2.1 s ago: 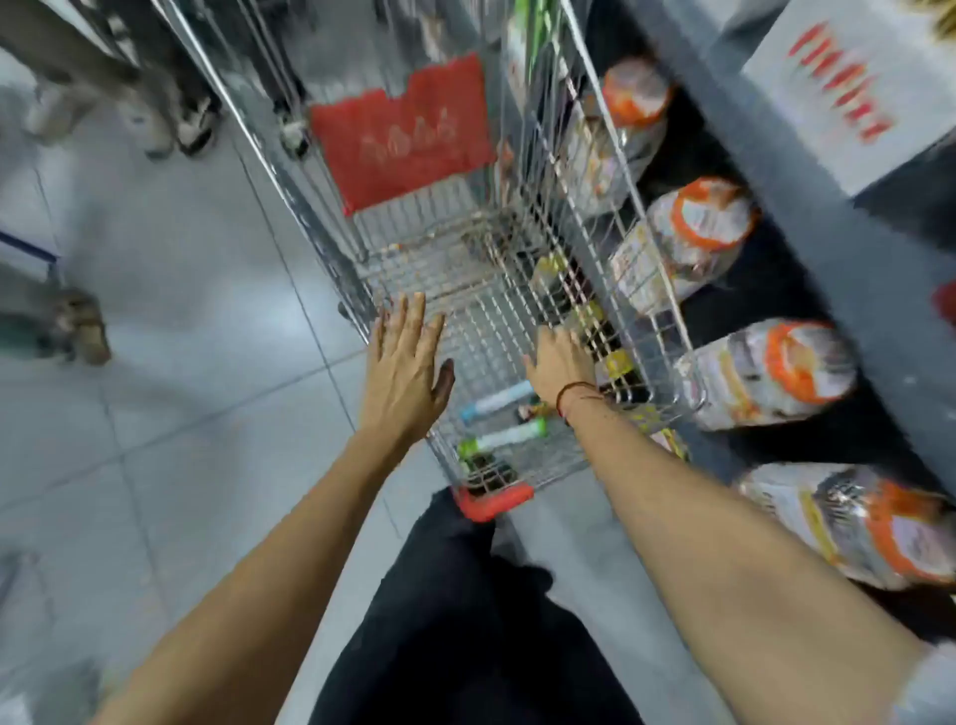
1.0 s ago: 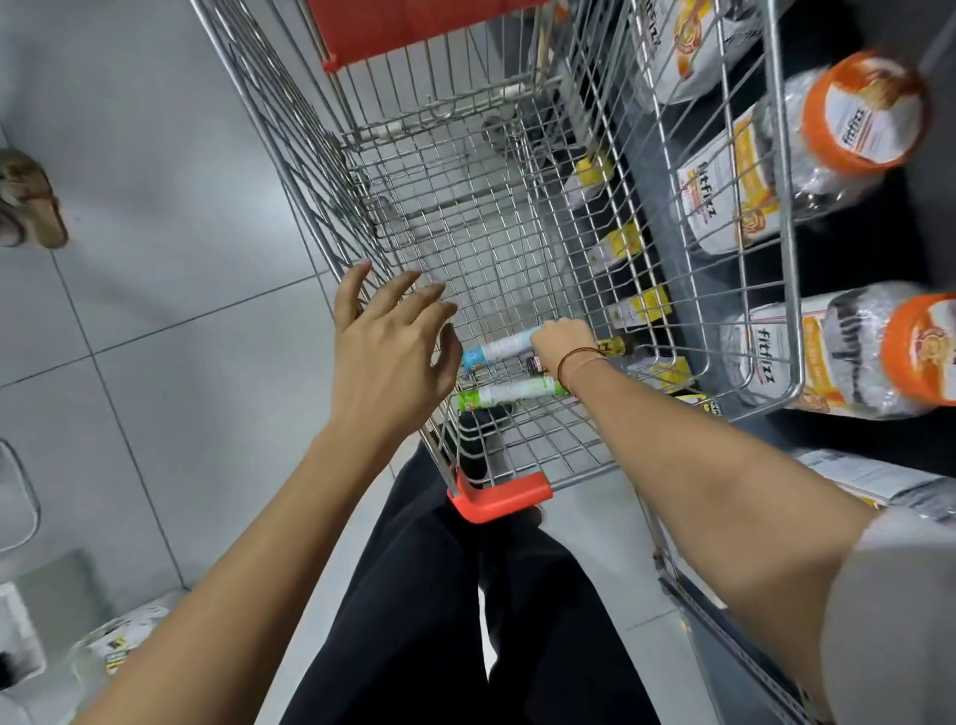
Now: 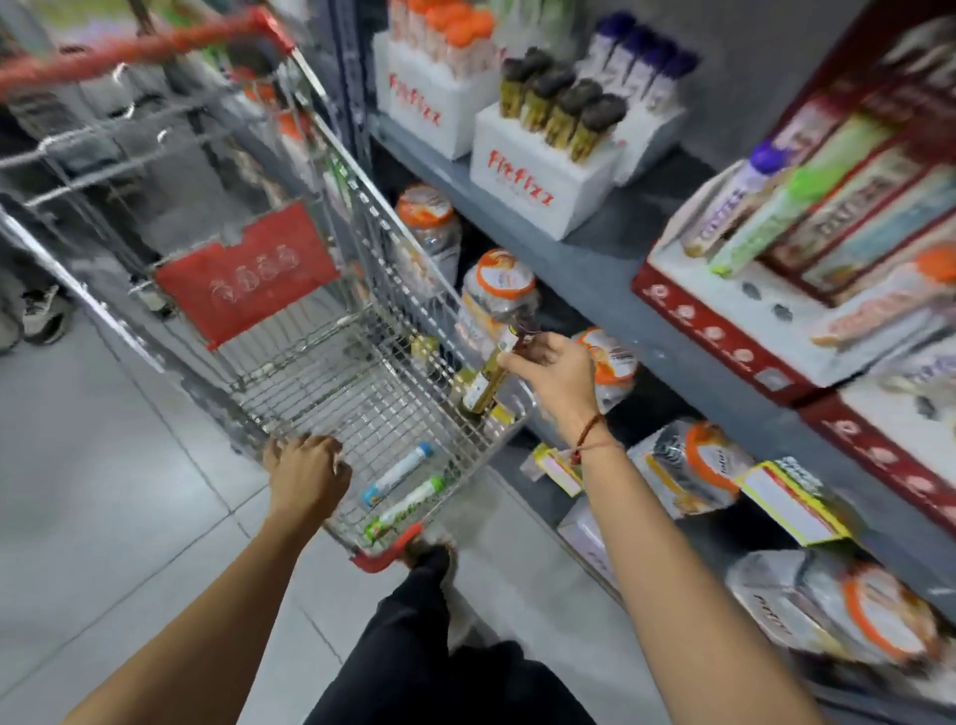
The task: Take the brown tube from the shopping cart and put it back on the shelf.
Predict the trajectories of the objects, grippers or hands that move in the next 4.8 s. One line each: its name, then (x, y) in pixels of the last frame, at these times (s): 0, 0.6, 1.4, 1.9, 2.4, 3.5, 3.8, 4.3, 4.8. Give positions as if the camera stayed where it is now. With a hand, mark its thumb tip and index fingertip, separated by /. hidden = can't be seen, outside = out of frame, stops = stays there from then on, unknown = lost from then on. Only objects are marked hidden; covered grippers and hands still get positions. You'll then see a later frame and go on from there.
brown tube with dark cap: (490, 377) (907, 363) outside (896, 334) outside outside outside outside outside
left hand: (340, 468)/(336, 458) (621, 383)/(636, 358) (703, 394)/(727, 372) (689, 391)/(722, 369) (672, 397)/(715, 373) (669, 401)/(714, 374) (672, 401)/(713, 372) (670, 402)/(713, 372) (577, 355)/(595, 332)
right hand: (497, 360)/(511, 350) (897, 345)/(921, 326) (933, 401)/outside (832, 347)/(930, 324) (902, 306)/(884, 317) outside outside (950, 382)/outside (720, 319)/(726, 319)

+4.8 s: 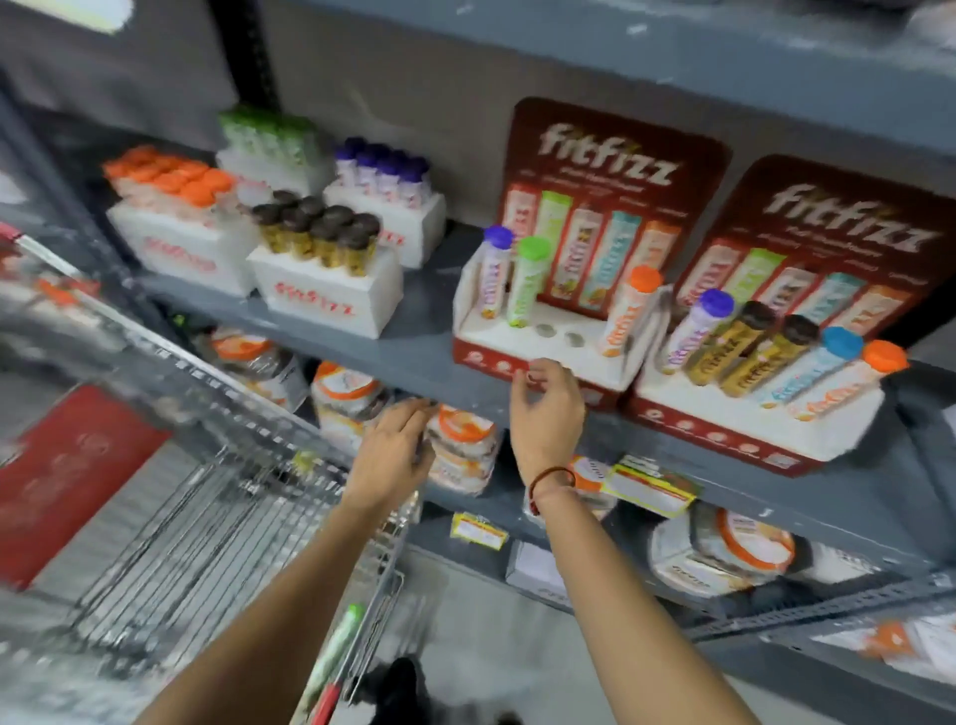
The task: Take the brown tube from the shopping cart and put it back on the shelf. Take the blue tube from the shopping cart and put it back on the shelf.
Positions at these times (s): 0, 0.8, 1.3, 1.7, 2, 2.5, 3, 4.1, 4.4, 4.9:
blue and white tube: hidden (303, 618) (301, 630) (291, 605) (277, 572) (339, 520) (519, 502) (621, 308) (587, 284) (572, 277)
left hand: (424, 443)/(434, 414) (181, 630)/(182, 613) (183, 627)/(181, 622) (182, 627)/(181, 624) (185, 632)/(185, 627) (233, 628)/(236, 616) (434, 517)/(439, 512) (510, 436)/(523, 418) (507, 423)/(512, 405) (500, 424)/(507, 408)
right hand: (522, 371)/(528, 368) (321, 604)/(334, 603) (311, 619)/(301, 614) (299, 611)/(295, 594) (262, 584)/(271, 566) (334, 511)/(324, 520) (501, 526)/(505, 516) (621, 307)/(646, 281) (584, 282)/(591, 242) (568, 272)/(569, 221)

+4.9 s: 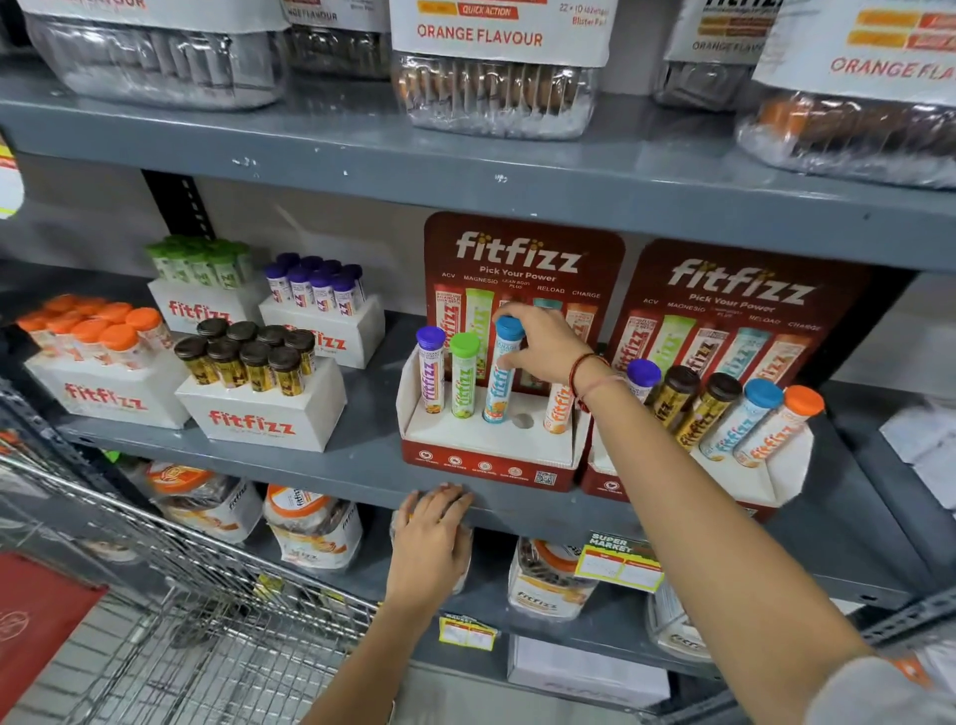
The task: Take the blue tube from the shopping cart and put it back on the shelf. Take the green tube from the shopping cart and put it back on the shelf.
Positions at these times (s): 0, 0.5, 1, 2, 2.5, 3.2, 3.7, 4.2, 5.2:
blue and white tube: (502, 369) (531, 376) (524, 386) hidden hidden hidden (532, 382) stops
green and white tube: outside outside outside outside outside outside (371, 587) (462, 557) (500, 412)
left hand: (458, 526)/(466, 505) (457, 526)/(466, 503) (457, 527)/(464, 503) outside outside outside (306, 660)/(315, 646) (417, 585)/(423, 576) (437, 546)/(444, 498)
right hand: (498, 364)/(493, 314) (532, 367)/(514, 325) (527, 384)/(515, 353) (256, 709)/(254, 708) outside outside (364, 584)/(354, 544) (467, 584)/(460, 545) (508, 416)/(505, 395)

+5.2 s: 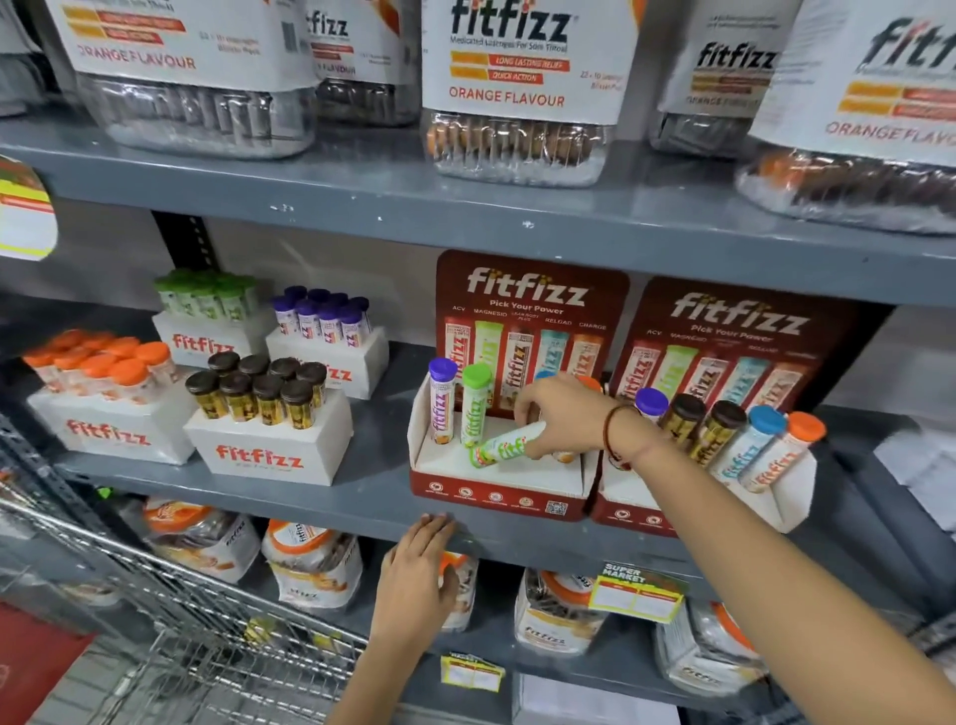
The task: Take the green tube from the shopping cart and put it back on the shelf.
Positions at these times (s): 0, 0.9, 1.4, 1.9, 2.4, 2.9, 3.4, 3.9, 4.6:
brown tube with dark cap: (681, 422) (681, 422) (681, 422) (670, 431) (527, 397) (508, 404) stops
green and white tube: (514, 442) (631, 478) (764, 494) (772, 485) (734, 463) (700, 441) (697, 425) (683, 422) (682, 436)
left hand: (449, 581)/(455, 530) (478, 540)/(471, 519) (697, 429)/(691, 378) (699, 426)/(694, 399) (556, 383)/(541, 357) (529, 385)/(515, 373) (525, 401)/(518, 385) (531, 395)/(526, 380) (533, 394)/(534, 373)
right hand: (523, 446)/(518, 425) (615, 464)/(629, 432) (745, 481)/(761, 449) (757, 468)/(772, 430) (725, 446)/(741, 403) (694, 425)/(708, 383) (692, 410)/(709, 367) (675, 403)/(672, 368) (683, 425)/(663, 386)

